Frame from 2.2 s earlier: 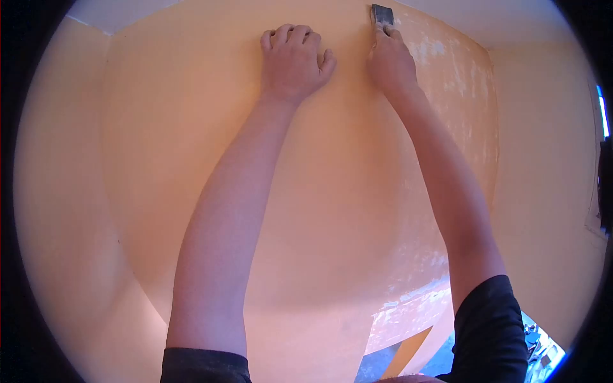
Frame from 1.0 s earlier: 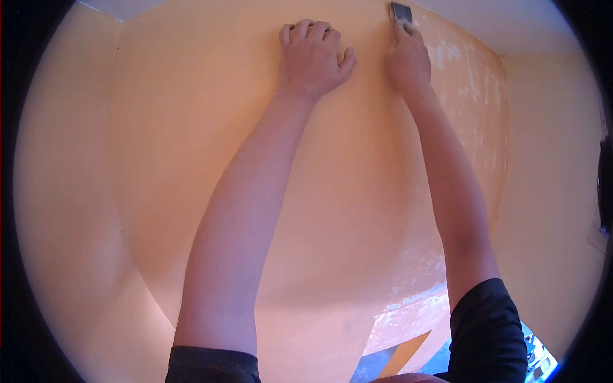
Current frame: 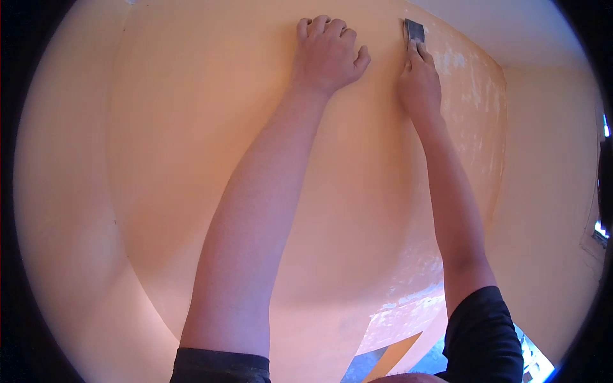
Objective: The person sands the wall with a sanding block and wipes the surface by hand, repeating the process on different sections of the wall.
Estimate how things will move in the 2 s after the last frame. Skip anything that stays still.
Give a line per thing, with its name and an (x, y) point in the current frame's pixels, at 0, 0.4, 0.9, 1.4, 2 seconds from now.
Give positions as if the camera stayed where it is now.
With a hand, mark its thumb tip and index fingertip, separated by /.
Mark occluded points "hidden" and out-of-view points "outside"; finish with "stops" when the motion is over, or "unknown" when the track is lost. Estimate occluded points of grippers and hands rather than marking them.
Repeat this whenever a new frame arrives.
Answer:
dark gray sanding block: (415, 40) (419, 61) (420, 34) (418, 50) (414, 22)
right hand: (409, 56)/(412, 37) (413, 81)/(417, 58) (413, 66)/(416, 41) (412, 64)/(416, 44) (410, 39)/(413, 27)

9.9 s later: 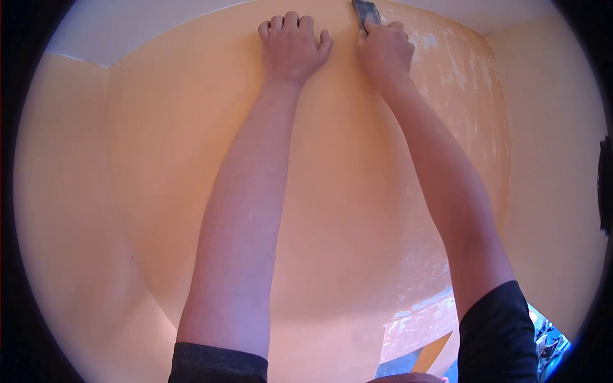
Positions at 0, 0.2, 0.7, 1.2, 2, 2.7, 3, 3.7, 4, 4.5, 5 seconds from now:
dark gray sanding block: (369, 18) (370, 38) (363, 9) (367, 36) (364, 10) hidden hidden (373, 44) (371, 42) (363, 24) (366, 38)
right hand: (363, 36)/(370, 29) (362, 47)/(368, 40) (359, 30)/(365, 27) (357, 43)/(366, 42) (358, 29)/(365, 22) (362, 46)/(367, 35) unknown

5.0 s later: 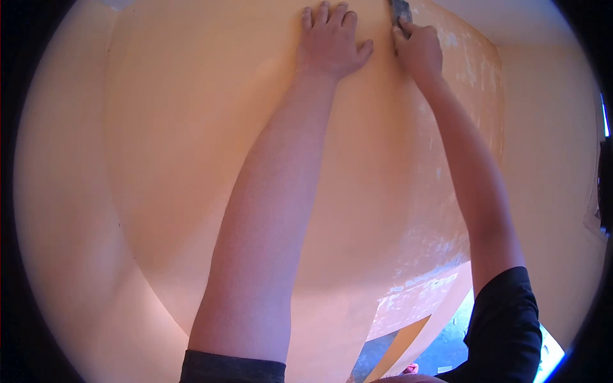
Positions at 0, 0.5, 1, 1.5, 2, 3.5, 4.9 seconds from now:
dark gray sanding block: (401, 19) (401, 9) (400, 5) (405, 14) hidden (403, 80) (402, 149)
right hand: (394, 23)/(399, 18) (393, 17)/(403, 12) (391, 21)/(397, 16) (397, 18)/(403, 15) (396, 18)/(402, 17) (393, 89)/(401, 77) (394, 154)/(403, 138)

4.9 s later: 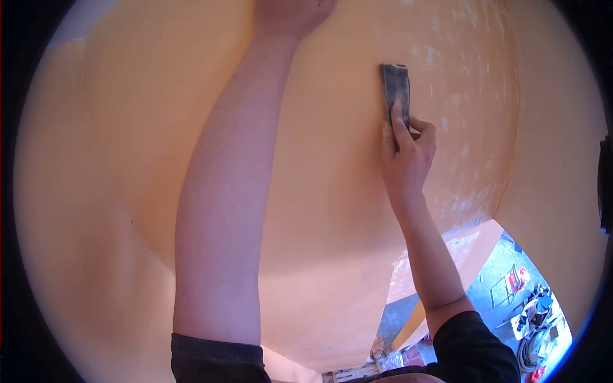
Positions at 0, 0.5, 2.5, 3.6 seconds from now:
dark gray sanding block: (397, 103) (385, 16) hidden (397, 79)
right hand: (387, 110)/(395, 91) (377, 45)/(382, 29) unknown

